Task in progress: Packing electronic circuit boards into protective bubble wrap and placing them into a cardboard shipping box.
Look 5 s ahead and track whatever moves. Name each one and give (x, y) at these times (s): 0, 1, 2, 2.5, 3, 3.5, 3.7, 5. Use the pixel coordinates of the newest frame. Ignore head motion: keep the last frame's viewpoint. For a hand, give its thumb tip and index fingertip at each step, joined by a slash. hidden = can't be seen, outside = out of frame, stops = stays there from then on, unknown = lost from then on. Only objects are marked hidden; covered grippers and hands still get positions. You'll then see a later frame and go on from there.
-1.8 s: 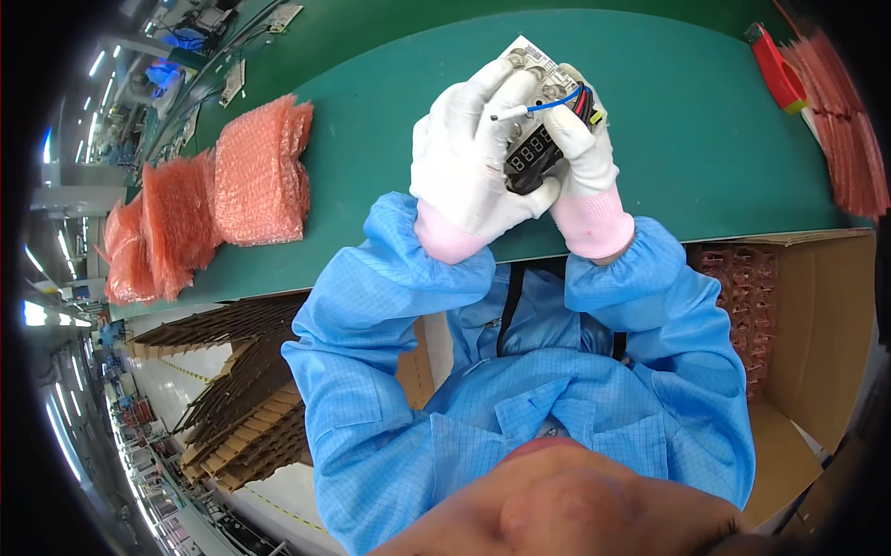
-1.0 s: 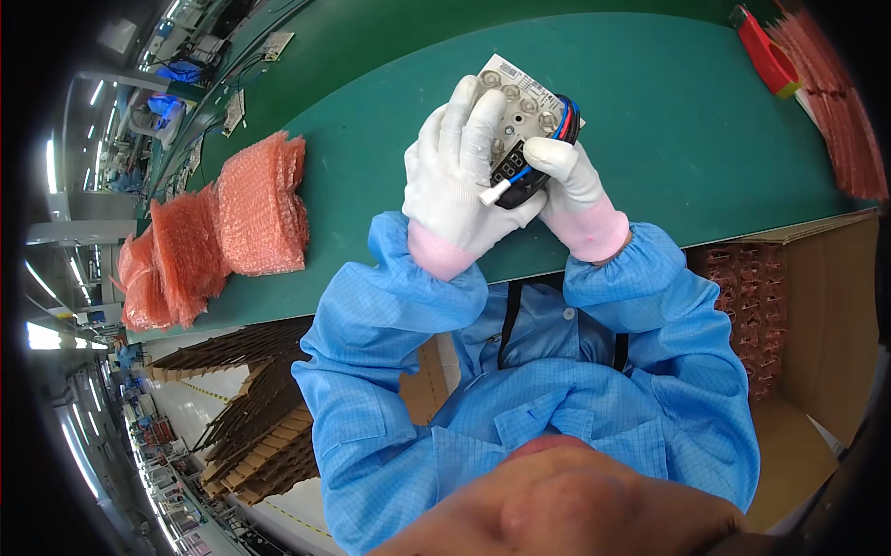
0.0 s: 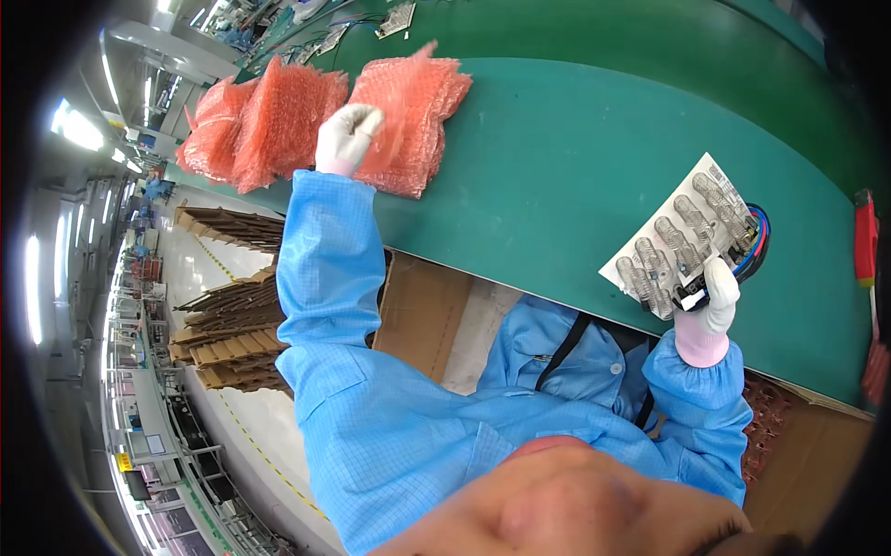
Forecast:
white circuit board with springs and wires: (685, 239) (746, 276) (676, 281) (701, 266) (712, 285) (695, 289) (692, 257) (626, 504)
pink bubble wrap bag: (404, 122) (616, 218) (675, 241) (683, 255) (700, 268) (695, 297) (683, 270) (625, 504)
left hand: (380, 117)/(378, 114) (592, 125)/(581, 137) (693, 328)/(699, 325) (685, 280)/(681, 275) (630, 390)/(661, 365) (670, 336)/(730, 260) (660, 293)/(688, 246) (742, 243)/(759, 185)
right hand: (719, 261)/(703, 209) (750, 299)/(764, 280) (650, 323)/(666, 262) (691, 295)/(694, 269) (702, 309)/(717, 257) (679, 317)/(705, 256) (695, 312)/(712, 255) (628, 509)/(636, 516)

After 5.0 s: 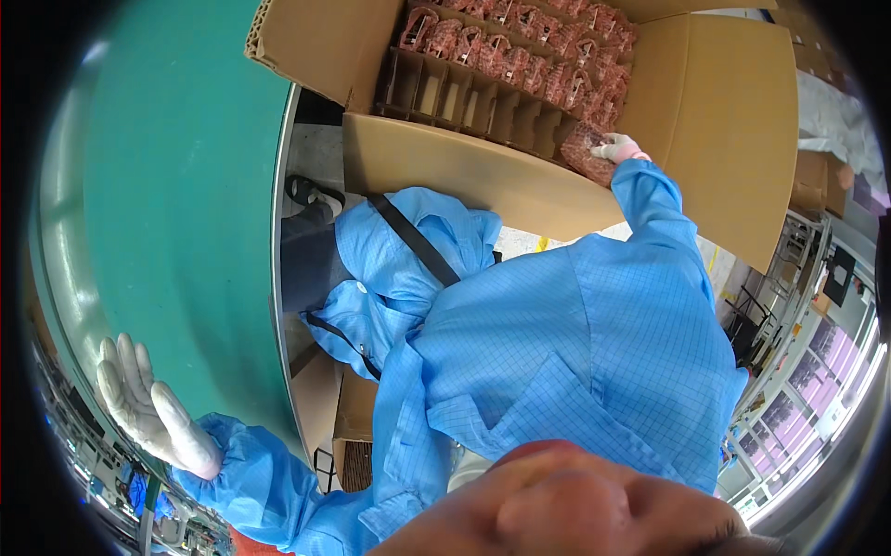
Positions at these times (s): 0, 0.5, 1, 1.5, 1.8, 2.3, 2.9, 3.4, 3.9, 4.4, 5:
white circuit board with springs and wires: (590, 153) (597, 155) (585, 154) (578, 156) (575, 145) (566, 148) (578, 148) (567, 148) hidden hidden hidden
pink bubble wrap bag: (590, 153) (597, 155) (585, 154) (578, 156) (575, 145) (566, 148) (578, 148) (567, 148) hidden hidden hidden
left hand: (145, 386)/(102, 357) (153, 383)/(95, 350) (153, 388)/(94, 355) (169, 370)/(108, 339) (145, 392)/(92, 368) (163, 362)/(107, 328) (137, 364)/(82, 333) (139, 374)/(80, 341) (195, 378)/(167, 342) (197, 443)/(172, 427) (136, 396)/(146, 411)
right hand: (597, 153)/(609, 136) (602, 155)/(611, 135) (589, 156)/(601, 137) (566, 149)/(583, 139) (583, 135)/(595, 141) (568, 153)/(577, 153) (582, 159)/(593, 154) (579, 156)/(589, 151) (531, 114)/(552, 118) (164, 305)/(189, 289) (209, 313)/(215, 299)

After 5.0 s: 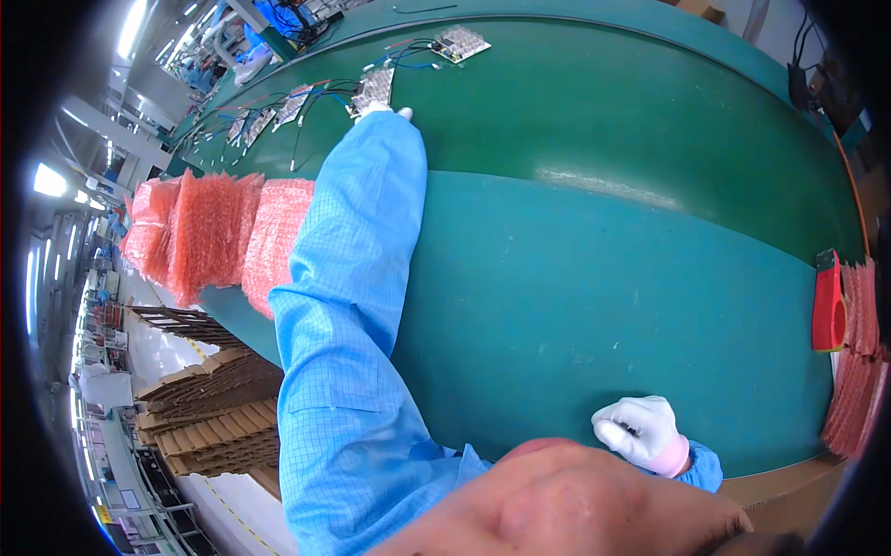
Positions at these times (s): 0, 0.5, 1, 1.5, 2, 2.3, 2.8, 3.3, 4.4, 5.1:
white circuit board with springs and wires: (459, 43) (475, 79) (551, 268) (516, 303) (517, 319) (485, 260) (531, 320) (522, 276) (517, 272) (479, 290)
left hand: (406, 110)/(380, 112) outside/(477, 8) (578, 528)/(611, 483) (461, 292)/(517, 322) (480, 337)/(569, 327) (450, 286)/(523, 259) (490, 411)/(537, 296) (493, 277)/(463, 212) (467, 270)/(481, 252) (429, 311)/(514, 303)
right hand: (601, 425)/(607, 428) (619, 381)/(624, 355) (599, 255)/(591, 223) (648, 265)/(635, 299) (661, 328)/(638, 383) (620, 433)/(602, 422) (584, 328)/(592, 309) (595, 299)/(608, 298) (572, 344)/(571, 331) (552, 407)/(560, 377)

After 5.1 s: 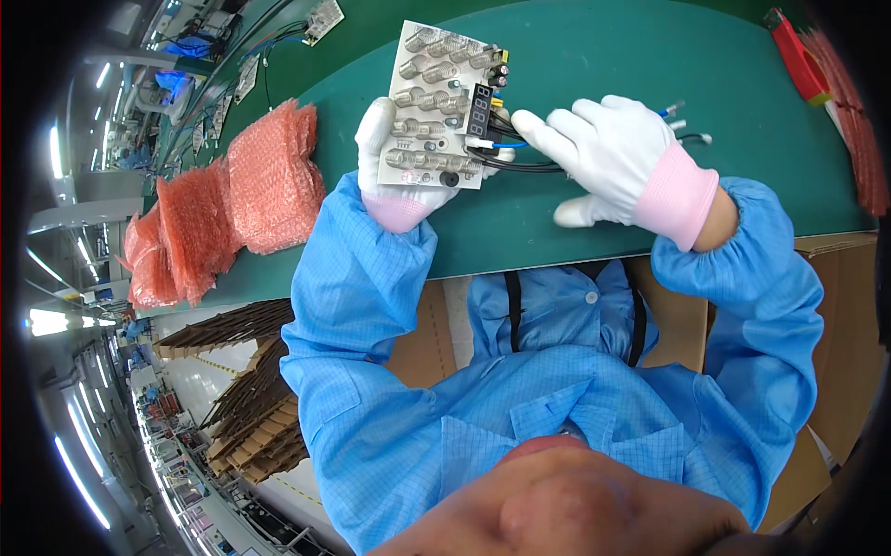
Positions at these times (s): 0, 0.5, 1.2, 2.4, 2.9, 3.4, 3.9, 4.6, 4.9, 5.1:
white circuit board with springs and wires: (443, 106) (524, 165) (529, 177) (515, 110) (504, 106) (603, 127) (621, 135) (615, 157) (757, 140) (609, 224)
pink bubble wrap bag: (273, 178) (273, 178) (273, 178) (273, 178) (273, 178) (287, 173) (296, 120) (475, 149) (505, 173) (553, 190)
left hand: (384, 96)/(464, 71) (496, 243)/(520, 116) (495, 224)/(493, 105) (520, 193)/(462, 69) (499, 175)/(427, 77) (269, 177)/(267, 177) (308, 149)/(306, 142) (383, 100)/(387, 108) (464, 100)/(460, 117) (552, 141)/(545, 151)
right hand: (561, 174)/(547, 128) (607, 172)/(590, 137) (575, 140)/(606, 169) (555, 129)/(570, 41) (549, 103)/(527, 66) (654, 122)/(627, 66) (661, 145)/(648, 98) (629, 160)/(633, 122) (781, 146)/(753, 105) (624, 227)/(617, 149)

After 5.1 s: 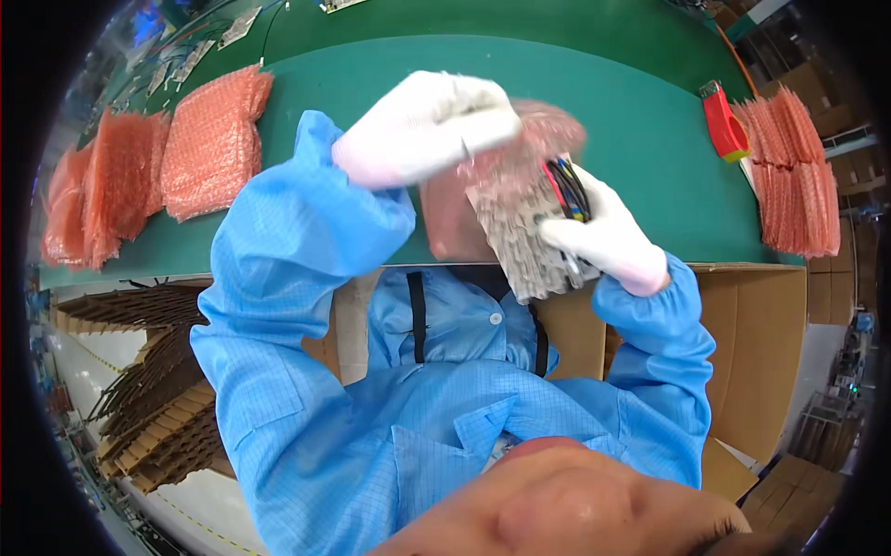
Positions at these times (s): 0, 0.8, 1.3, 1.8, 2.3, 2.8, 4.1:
white circuit board with springs and wires: (532, 225) (567, 177) (595, 154) (548, 175) (536, 183) (562, 185) (581, 413)
pink bubble wrap bag: (494, 181) (568, 175) (590, 187) (548, 212) (542, 214) (550, 186) (581, 413)
left hand: (511, 132)/(497, 145) (494, 292)/(522, 245) (469, 251)/(471, 247) (529, 212)/(553, 53) (519, 225)/(540, 169) (579, 257)/(576, 193) (482, 54)/(489, 20)
right hand: (548, 225)/(548, 166) (573, 178)/(566, 133) (580, 180)/(574, 142) (519, 202)/(535, 147) (581, 226)/(583, 174) (559, 268)/(600, 189) (579, 408)/(582, 411)

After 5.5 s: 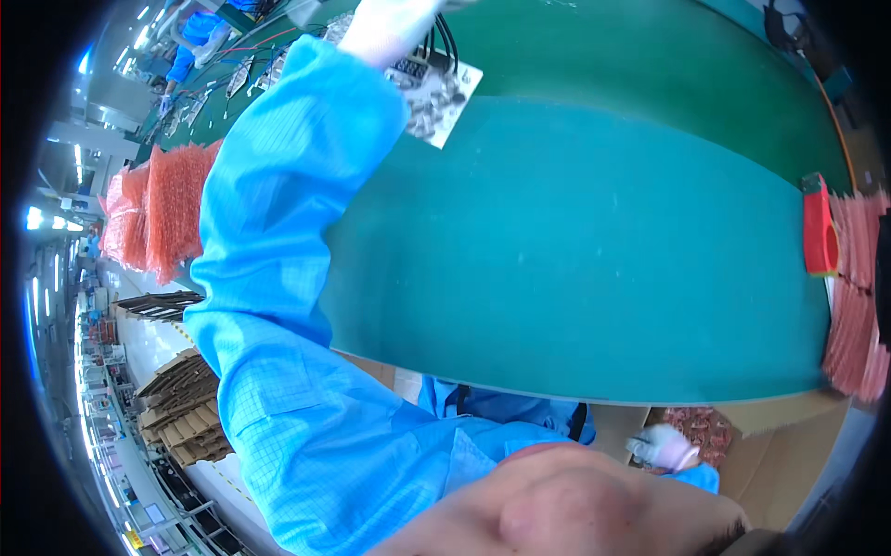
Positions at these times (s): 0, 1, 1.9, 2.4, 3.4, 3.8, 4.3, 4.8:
white circuit board with springs and wires: (434, 97) (464, 216) (522, 297) (464, 225) (542, 319) (526, 389) (586, 238) (644, 259)
left hand: outside (371, 189)/(517, 184) (469, 381)/(512, 231) (408, 221)/(491, 206) (496, 357)/(539, 273) (490, 429)/(572, 337) (566, 313)/(553, 194) (307, 235)/(290, 186)
right hand: (636, 452)/(640, 445) (600, 233)/(565, 221) (576, 256)/(569, 246) (564, 279)/(549, 236) (582, 305)/(586, 302) (594, 403)/(584, 345) (589, 272)/(630, 197) (682, 277)/(670, 230)

